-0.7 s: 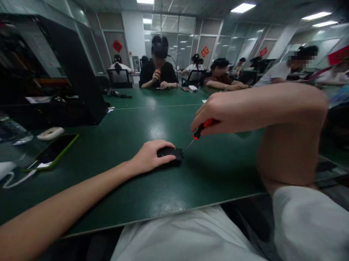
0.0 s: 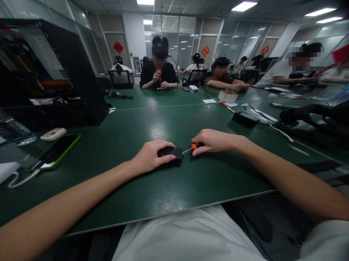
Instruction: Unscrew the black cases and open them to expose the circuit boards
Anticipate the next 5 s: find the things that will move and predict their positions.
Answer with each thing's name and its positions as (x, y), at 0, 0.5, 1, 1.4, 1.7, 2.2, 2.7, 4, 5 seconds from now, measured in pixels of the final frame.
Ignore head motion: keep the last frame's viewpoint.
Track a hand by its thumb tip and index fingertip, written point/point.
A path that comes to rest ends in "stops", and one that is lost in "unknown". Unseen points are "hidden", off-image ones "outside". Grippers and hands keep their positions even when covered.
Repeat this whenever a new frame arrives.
orange and black screwdriver: (194, 146) (192, 147) (188, 146) (185, 145) (183, 145) (181, 145) (181, 144) (189, 137) (188, 136)
flat black case lid: (170, 152) (168, 150) (169, 151) (169, 150) (168, 151) (169, 150) (170, 151) (170, 147) (170, 144)
left hand: (175, 157)/(175, 149) (172, 160)/(173, 148) (172, 158)/(171, 147) (170, 158)/(170, 147) (167, 158)/(168, 147) (168, 159)/(168, 147) (170, 159)/(170, 148) (169, 150)/(169, 145) (168, 159)/(171, 149)
right hand: (192, 156)/(198, 151) (188, 155)/(194, 150) (184, 152)/(186, 146) (184, 150)/(184, 146) (184, 149)/(181, 145) (182, 150)/(177, 147) (183, 147)/(176, 145) (187, 142)/(183, 137) (183, 147)/(187, 150)

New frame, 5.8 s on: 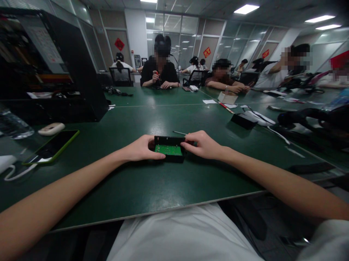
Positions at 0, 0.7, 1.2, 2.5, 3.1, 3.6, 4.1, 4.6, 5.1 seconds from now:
black case with green circuit board: (169, 153) (169, 153) (169, 153) (171, 154) (171, 154) (170, 155) (171, 154) (268, 138) (271, 141)
flat black case lid: (169, 141) (170, 142) (170, 141) (173, 142) (173, 143) (173, 141) (163, 133) (167, 137) (176, 144)
left hand: (166, 159)/(170, 148) (167, 159)/(171, 147) (167, 160)/(172, 147) (168, 160)/(171, 152) (168, 160)/(172, 151) (167, 141)/(168, 140) (158, 129)/(159, 131) (161, 134)/(160, 133) (168, 140)/(166, 140)
right hand: (181, 145)/(189, 150) (182, 145)/(190, 150) (182, 145)/(190, 150) (185, 147)/(190, 150) (183, 148)/(186, 149) (180, 146)/(184, 149) (173, 164)/(169, 149) (265, 137)/(272, 133) (268, 138)/(275, 136)

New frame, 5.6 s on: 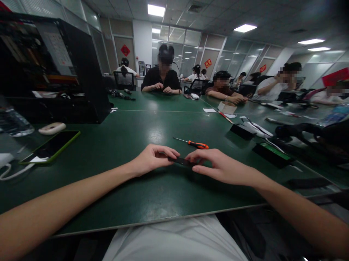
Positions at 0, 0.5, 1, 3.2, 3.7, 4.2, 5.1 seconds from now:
flat black case lid: (182, 162) (269, 143) (274, 149) (272, 150) hidden hidden (272, 150)
left hand: (175, 164)/(175, 162) (177, 164)/(180, 156) (177, 164)/(179, 161) (178, 165)/(180, 167) (177, 167)/(179, 168) stops
right hand: (193, 170)/(189, 165) (260, 146)/(259, 143) (278, 153)/(278, 151) (264, 149)/(265, 145) (249, 150)/(255, 149) unknown

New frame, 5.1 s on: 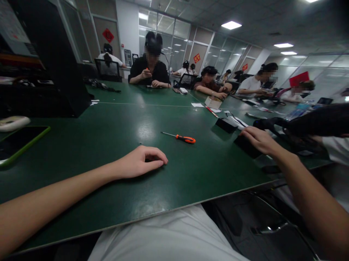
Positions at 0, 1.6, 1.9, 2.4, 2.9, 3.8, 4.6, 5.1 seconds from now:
black case: (226, 125) (226, 125) (226, 125) (226, 125) (223, 125) (160, 174) (161, 170) (165, 171)
left hand: (163, 164)/(166, 166) (164, 164)/(167, 166) (164, 164)/(167, 166) (163, 164)/(167, 166) (163, 164)/(167, 166) (161, 191)/(166, 176) (163, 180)/(169, 172) (164, 178)/(176, 163)
right hand: (242, 133)/(241, 137) (242, 132)/(242, 136) (242, 130)/(243, 134) (224, 125)/(230, 124) (220, 122)/(230, 122) (170, 187)/(178, 172) (165, 188)/(176, 170) (184, 145)/(182, 135)

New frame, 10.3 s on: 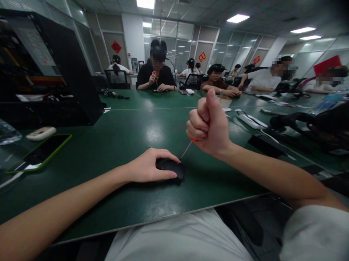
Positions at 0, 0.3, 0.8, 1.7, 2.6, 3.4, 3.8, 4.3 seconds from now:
orange and black screwdriver: (194, 140) (190, 144) (188, 137) (173, 134) (171, 137) stops
black case: (170, 170) (170, 169) (171, 169) (172, 167) (174, 164) stops
left hand: (178, 177)/(182, 165) (177, 177)/(181, 164) (177, 177)/(181, 164) (179, 174)/(180, 161) (177, 173)/(180, 158) stops
right hand: (210, 87)/(207, 120) (195, 97)/(199, 125) (202, 93)/(191, 121) (171, 132)/(165, 117) (166, 142)/(166, 114) (168, 144)/(170, 114) stops

